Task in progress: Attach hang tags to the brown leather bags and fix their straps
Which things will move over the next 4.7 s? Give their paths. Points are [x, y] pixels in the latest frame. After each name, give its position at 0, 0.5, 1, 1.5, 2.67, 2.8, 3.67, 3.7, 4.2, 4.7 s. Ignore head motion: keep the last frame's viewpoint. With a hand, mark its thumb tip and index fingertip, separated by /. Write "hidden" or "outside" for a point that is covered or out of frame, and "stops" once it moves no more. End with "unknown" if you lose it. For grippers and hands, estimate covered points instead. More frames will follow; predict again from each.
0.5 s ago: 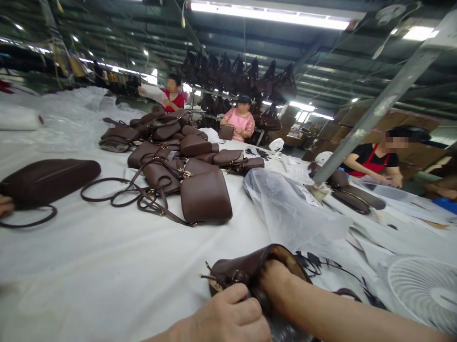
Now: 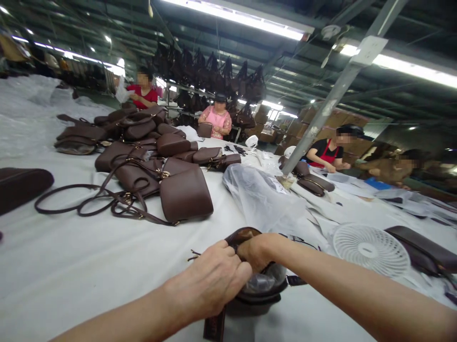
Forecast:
brown leather bag with short handle: [253, 274] [272, 288] [280, 295] [279, 296] [291, 302] [299, 308] [279, 289] [277, 287] [277, 288] [269, 285]
left hand: [237, 284]/[238, 284] [259, 298]/[245, 266] [269, 291]/[259, 287] [273, 295]/[277, 284] [291, 296]/[298, 288] [294, 270]/[293, 267] [274, 234]/[271, 239] [272, 230]/[269, 234] [258, 230]/[265, 233] [247, 228]/[258, 225]

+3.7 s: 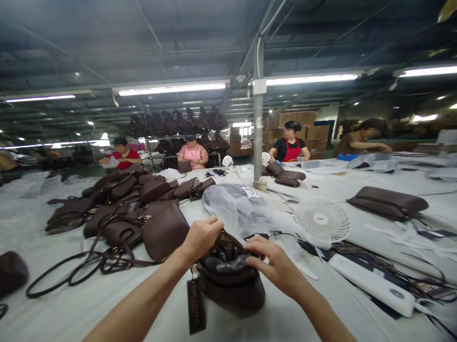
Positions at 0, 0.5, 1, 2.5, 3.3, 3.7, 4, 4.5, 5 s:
brown leather bag with short handle: [230, 276] [232, 277] [229, 279] [223, 278] [231, 277] [236, 281] [232, 286] [232, 286] [229, 282]
left hand: [220, 232]/[223, 236] [213, 236]/[219, 237] [205, 238]/[214, 233] [197, 235]/[206, 233] [238, 277]/[238, 274] [237, 276]/[239, 276] [241, 280]/[244, 277] [242, 277]/[246, 283] [240, 273]/[245, 279]
right hand: [248, 256]/[243, 256] [250, 252]/[231, 244] unknown

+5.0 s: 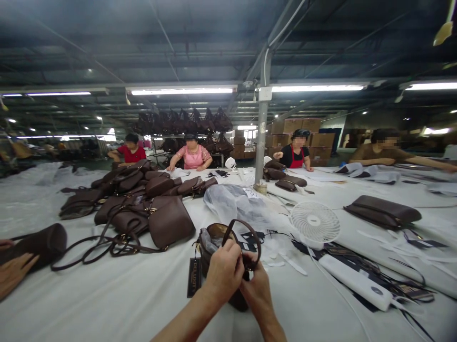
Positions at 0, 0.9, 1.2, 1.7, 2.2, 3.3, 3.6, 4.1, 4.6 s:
brown leather bag with short handle: [227, 266] [251, 289] [253, 291] [264, 294] [272, 302] [285, 312] [282, 313] [277, 297] [274, 297]
left hand: [237, 258]/[241, 263] [253, 256]/[253, 260] [249, 255]/[249, 257] [256, 263]/[256, 266] [263, 274]/[264, 283] [276, 280]/[282, 282] [283, 279]/[290, 277] [264, 296]/[265, 287] [270, 302]/[269, 304]
right hand: [237, 267]/[241, 259] [263, 281]/[264, 275] [264, 283]/[265, 277] [279, 294]/[281, 289] [291, 308]/[292, 303] [322, 318]/[300, 273] [300, 281]/[284, 250] [295, 254]/[291, 238] [296, 287]/[288, 289]

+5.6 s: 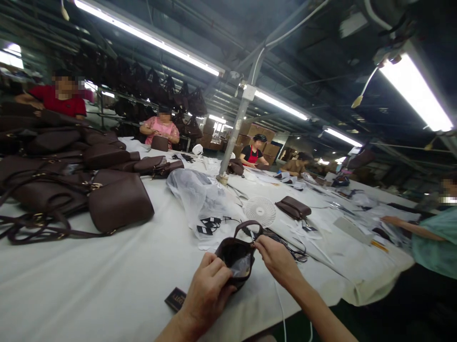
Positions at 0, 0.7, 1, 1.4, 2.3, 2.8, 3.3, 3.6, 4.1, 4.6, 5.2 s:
brown leather bag with short handle: [232, 266] [233, 269] [235, 268] [231, 279] [234, 273] [238, 274] stops
left hand: [232, 281]/[232, 285] [229, 275]/[233, 283] [225, 276]/[227, 278] [223, 279]/[232, 235] [243, 274]/[246, 262] [231, 266]/[235, 272] [235, 264]/[237, 263] [241, 256]/[237, 260] [237, 248]/[235, 255] [217, 244]/[213, 253] [221, 245]/[217, 252]
right hand: [256, 244]/[255, 252] [258, 241]/[261, 249] [251, 245]/[254, 254] [253, 245]/[254, 254] [253, 248]/[253, 254] [243, 261]/[246, 271] [238, 264]/[242, 276] [247, 267]/[240, 271] [249, 264]/[246, 265] [263, 269]/[265, 274] [259, 250]/[250, 248]

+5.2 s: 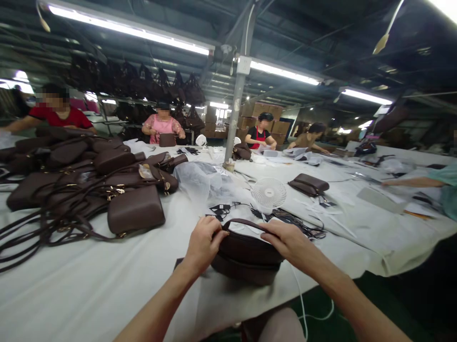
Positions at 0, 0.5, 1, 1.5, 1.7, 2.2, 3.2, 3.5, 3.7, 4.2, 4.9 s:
brown leather bag with short handle: [246, 256] [233, 257] [233, 256] [233, 257] [233, 256] [229, 253] [219, 250] [223, 248] [226, 245] [221, 251] [224, 250]
left hand: [225, 230]/[221, 236] [214, 232]/[219, 226] [220, 224]/[223, 225] [214, 228]/[220, 227] [216, 228]/[218, 227] [213, 233]/[214, 232] [218, 243]/[221, 237] [219, 242]/[220, 232] [222, 238]/[222, 233] [219, 243]/[223, 231] [225, 245]/[224, 234]
right hand: [263, 231]/[255, 230] [233, 230]/[226, 218] [234, 230]/[225, 218] [233, 233]/[222, 220] [232, 232]/[223, 220] [233, 229]/[223, 220] [226, 234]/[222, 231] [226, 232]/[230, 237] [226, 232]/[230, 237] [224, 231]/[225, 241] [225, 236]/[224, 225]

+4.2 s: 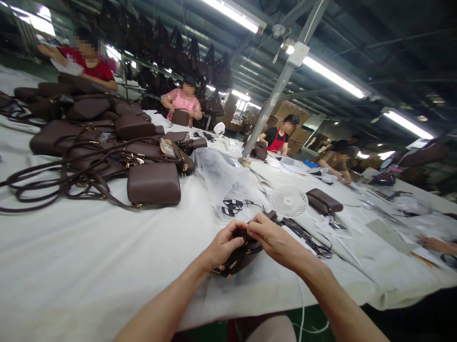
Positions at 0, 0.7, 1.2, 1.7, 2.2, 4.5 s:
brown leather bag with short handle: [243, 250] [248, 250] [253, 247] [251, 243] [252, 244] [294, 186]
brown leather bag with long strap: [154, 184] [154, 184] [154, 184] [154, 184] [154, 184] [191, 226]
left hand: [245, 242]/[250, 231] [250, 245]/[250, 234] [248, 239]/[248, 236] [247, 239]/[246, 236] [247, 250]/[247, 228] [202, 257]/[217, 217]
right hand: [252, 231]/[250, 241] [251, 236]/[252, 225] [257, 241]/[259, 234] [259, 227]/[260, 232] [249, 240]/[250, 245] [216, 236]/[210, 225]

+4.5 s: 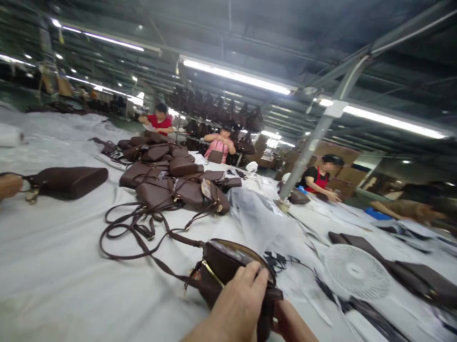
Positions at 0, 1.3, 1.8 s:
right hand: [262, 302]/[252, 283] [421, 338]/[396, 321] [365, 313]/[362, 303]

